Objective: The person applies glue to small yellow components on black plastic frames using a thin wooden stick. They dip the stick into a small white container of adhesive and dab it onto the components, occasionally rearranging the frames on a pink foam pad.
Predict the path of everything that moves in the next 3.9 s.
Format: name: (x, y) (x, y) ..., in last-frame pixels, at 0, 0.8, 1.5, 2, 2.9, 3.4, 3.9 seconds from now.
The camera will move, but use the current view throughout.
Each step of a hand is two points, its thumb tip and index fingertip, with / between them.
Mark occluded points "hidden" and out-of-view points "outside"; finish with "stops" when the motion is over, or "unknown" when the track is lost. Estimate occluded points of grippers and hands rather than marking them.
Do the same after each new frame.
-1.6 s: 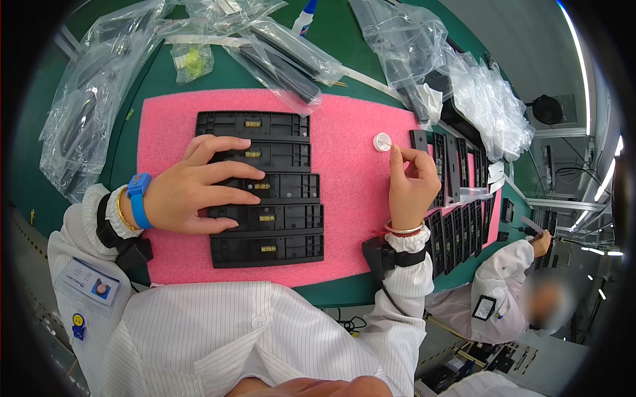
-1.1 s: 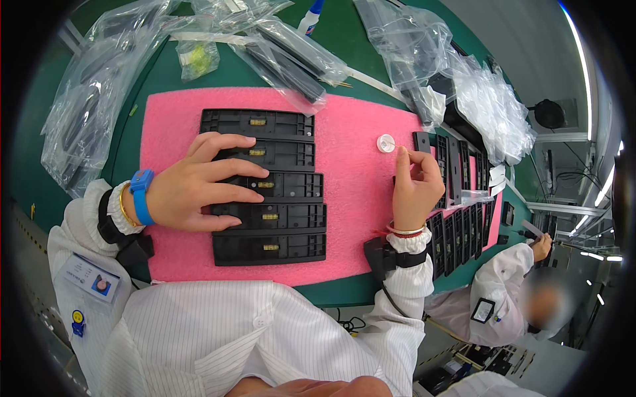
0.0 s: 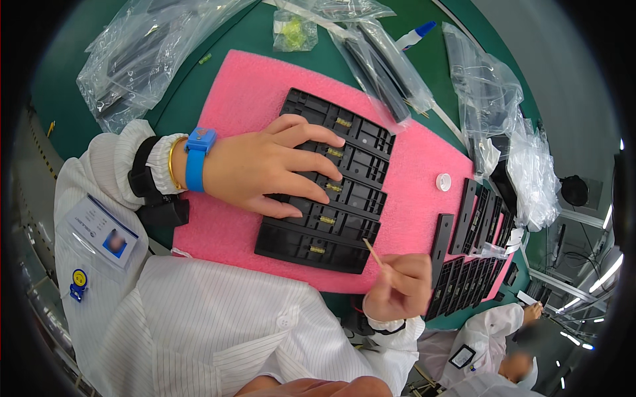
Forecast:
thin wooden stick: (375, 255) (348, 244) stops
right hand: (376, 264)/(385, 272) (345, 251)/(356, 256) stops

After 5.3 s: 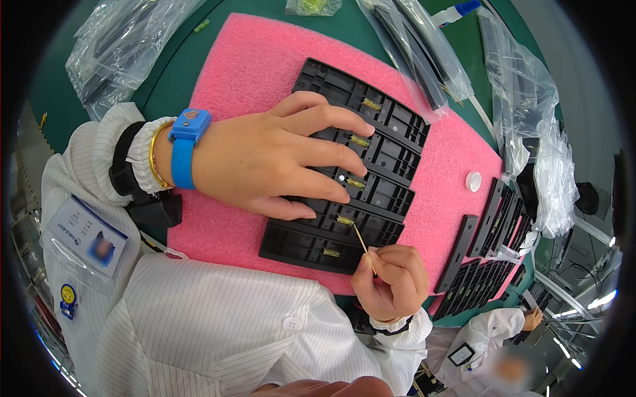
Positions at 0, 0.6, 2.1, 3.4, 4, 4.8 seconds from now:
thin wooden stick: (364, 246) (353, 236) (368, 226) (369, 233) stops
right hand: (358, 252)/(372, 262) (353, 249)/(366, 253) (376, 227)/(380, 233) (372, 242)/(383, 247) stops

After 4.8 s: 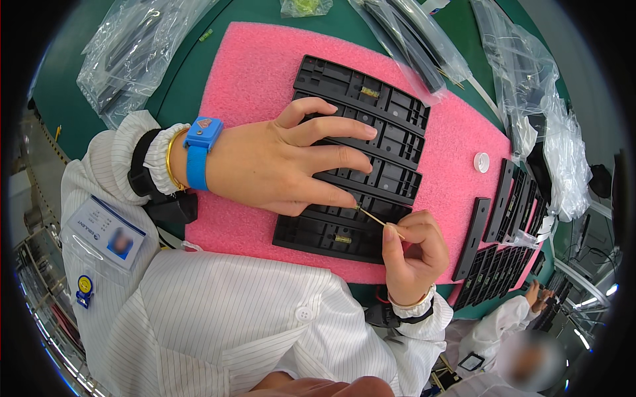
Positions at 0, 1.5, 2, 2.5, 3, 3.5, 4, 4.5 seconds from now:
thin wooden stick: (378, 220) (490, 166) (487, 165) (487, 166) (503, 172) (436, 194) (398, 193) (384, 202)
black plastic frame with yellow vial: (350, 207) (350, 207) (350, 207) (350, 207) (350, 207) (342, 215) stops
black plastic frame with yellow vial: (361, 172) (361, 172) (361, 172) (361, 172) (361, 172) (361, 172) (361, 172) (350, 182)
right hand: (382, 230)/(395, 234) (494, 168)/(490, 179) (490, 169)/(488, 179) (490, 169)/(487, 179) (508, 177)/(504, 189) (456, 199)/(460, 212) (404, 200)/(416, 210) (382, 209)/(399, 215)

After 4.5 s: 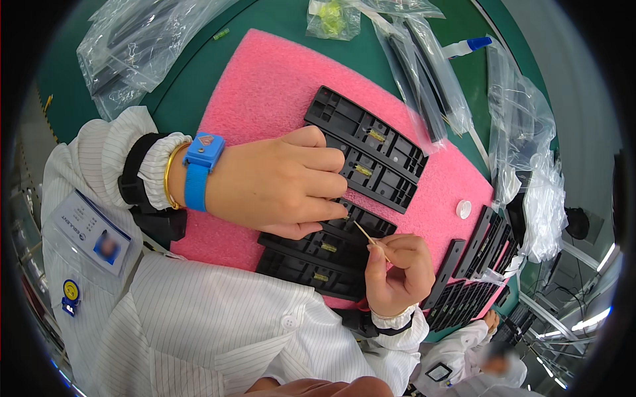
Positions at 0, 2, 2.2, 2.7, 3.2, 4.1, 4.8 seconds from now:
thin wooden stick: (370, 238) hidden (362, 240) (362, 240) (362, 241) (438, 232) (468, 213)

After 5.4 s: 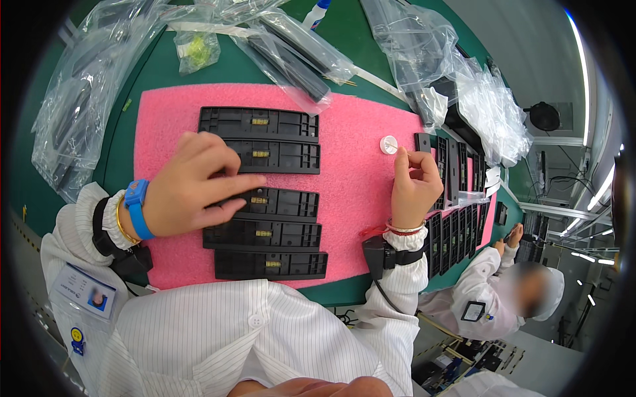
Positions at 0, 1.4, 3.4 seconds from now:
thin wooden stick: (396, 148) (300, 173) (297, 178)
black plastic frame with yellow vial: (260, 154) (261, 175) (265, 177)
left hand: (227, 204)/(252, 184) (238, 193)/(249, 157) (243, 199)/(255, 177)
right hand: (399, 151)/(402, 157) (307, 175)/(316, 176) (303, 182)/(314, 182)

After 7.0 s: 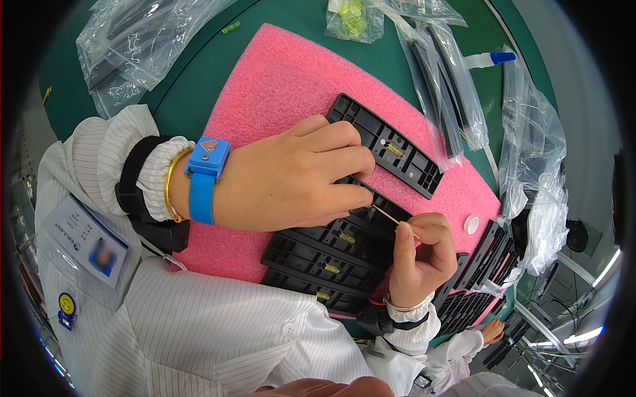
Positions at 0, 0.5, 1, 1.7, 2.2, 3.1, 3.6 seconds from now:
thin wooden stick: (393, 219) (392, 221) (391, 222) (393, 220) (392, 223) (456, 216) (445, 207)
right hand: (395, 226)/(406, 234) (395, 228)/(406, 235) (394, 228)/(406, 236) (397, 227)/(408, 237) (395, 229)/(407, 237) (467, 225)/(462, 238) (452, 216)/(452, 226)

